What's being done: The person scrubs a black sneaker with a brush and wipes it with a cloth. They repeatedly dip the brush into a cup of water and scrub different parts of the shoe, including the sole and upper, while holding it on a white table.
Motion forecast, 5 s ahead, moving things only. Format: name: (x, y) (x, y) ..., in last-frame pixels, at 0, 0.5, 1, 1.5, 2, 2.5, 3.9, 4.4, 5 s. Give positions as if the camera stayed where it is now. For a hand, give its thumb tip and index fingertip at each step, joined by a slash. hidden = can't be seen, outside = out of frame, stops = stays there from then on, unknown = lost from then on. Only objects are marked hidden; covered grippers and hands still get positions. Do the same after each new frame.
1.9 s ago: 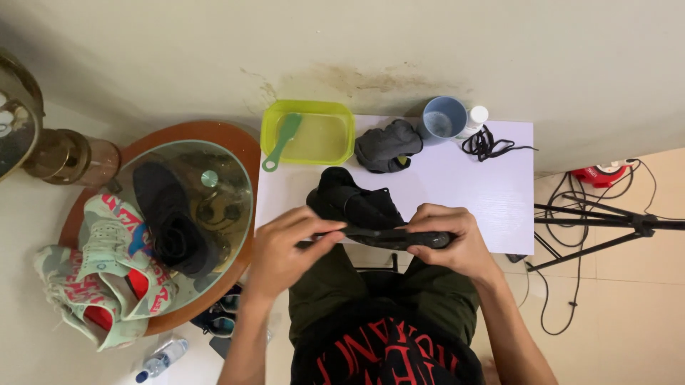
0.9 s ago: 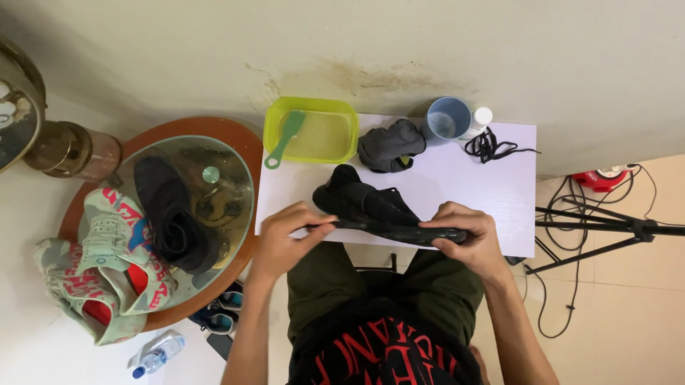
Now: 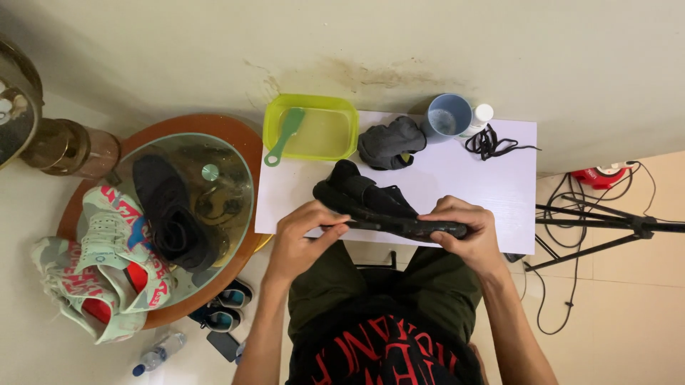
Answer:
black sneaker: (380, 210) (380, 210) (379, 211) (376, 211) (372, 210) (371, 210) (403, 206) stops
black toothbrush-style brush: (361, 224) (333, 225) (344, 224) (369, 226) (388, 232) (399, 233) (430, 112) stops
left hand: (347, 227)/(343, 219) (324, 227)/(322, 219) (331, 226)/(330, 217) (354, 230)/(351, 217) (369, 234)/(367, 221) (380, 236)/(378, 222) (422, 112)/(427, 108) (423, 106)/(424, 101) (410, 116)/(415, 105)
right hand: (432, 238)/(425, 219) (431, 238)/(423, 219) (430, 241)/(422, 222) (419, 244)/(409, 224) (400, 249)/(388, 224) (397, 250)/(389, 228) (439, 221)/(442, 188) stops

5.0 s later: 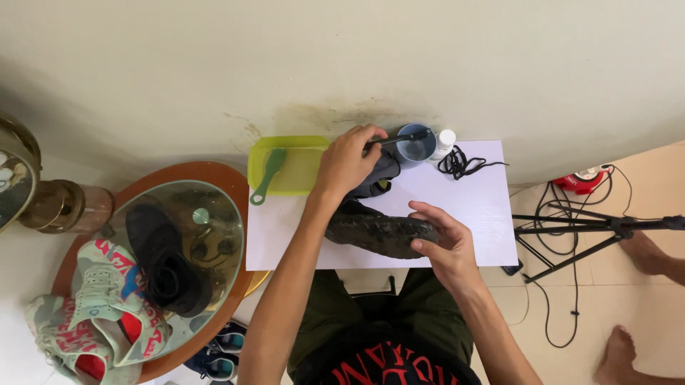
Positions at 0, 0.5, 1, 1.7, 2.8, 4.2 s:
black toothbrush-style brush: (394, 139) (385, 143) (339, 198) (352, 218) (353, 214) (357, 219)
left hand: (378, 148)/(381, 138) (370, 152)/(373, 142) (317, 205)/(311, 199) (343, 227)/(325, 214) (350, 222)/(332, 209) (348, 220)/(332, 212)
right hand: (412, 246)/(414, 207) (411, 241)/(412, 203) (390, 233)/(390, 207) (375, 238)/(372, 214) (383, 234)/(376, 211) (382, 243)/(379, 220)

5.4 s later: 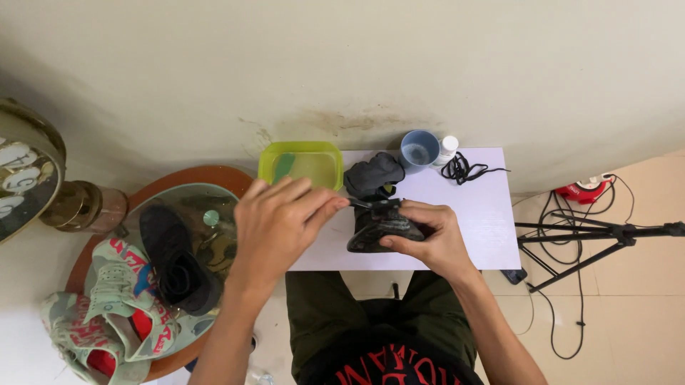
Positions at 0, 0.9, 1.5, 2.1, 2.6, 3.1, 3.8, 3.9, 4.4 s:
black sneaker: (384, 227) (384, 212) (389, 228) (384, 230) (388, 230) (388, 229) (390, 228) (392, 229) (396, 229)
black toothbrush-style brush: (356, 203) (359, 211) (371, 215) (353, 223) (340, 218) (346, 219) (364, 220) (345, 216) (329, 200)
left hand: (350, 205)/(332, 203) (345, 225)/(361, 222) (356, 223)/(359, 220) (343, 221)/(336, 225) (338, 216)/(331, 220) (341, 216)/(335, 220) (353, 218)/(347, 222) (342, 214)/(338, 220) (321, 201)/(320, 205)
right hand: (383, 244)/(387, 226) (388, 225)/(394, 174) (403, 240)/(404, 211) (407, 234)/(394, 203) (412, 234)/(400, 203) (409, 241)/(397, 206) (414, 236)/(404, 206) (415, 237)/(405, 206) (426, 240)/(415, 209)

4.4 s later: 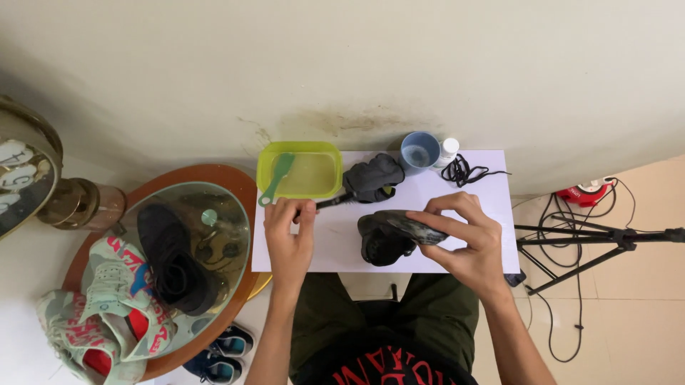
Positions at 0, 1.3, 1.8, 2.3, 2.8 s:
black sneaker: (393, 234) (385, 225) (381, 224) (342, 238) (327, 249)
black toothbrush-style brush: (326, 203) (405, 155) stops
left hand: (318, 205)/(317, 208) (358, 234)/(355, 244) (354, 250)/(367, 227) (338, 237)/(343, 233) (338, 247)/(336, 246)
right hand: (423, 245)/(413, 214) (400, 207)/(404, 183) (391, 207)/(402, 187) (403, 196)/(398, 180) (373, 211)/(361, 171)

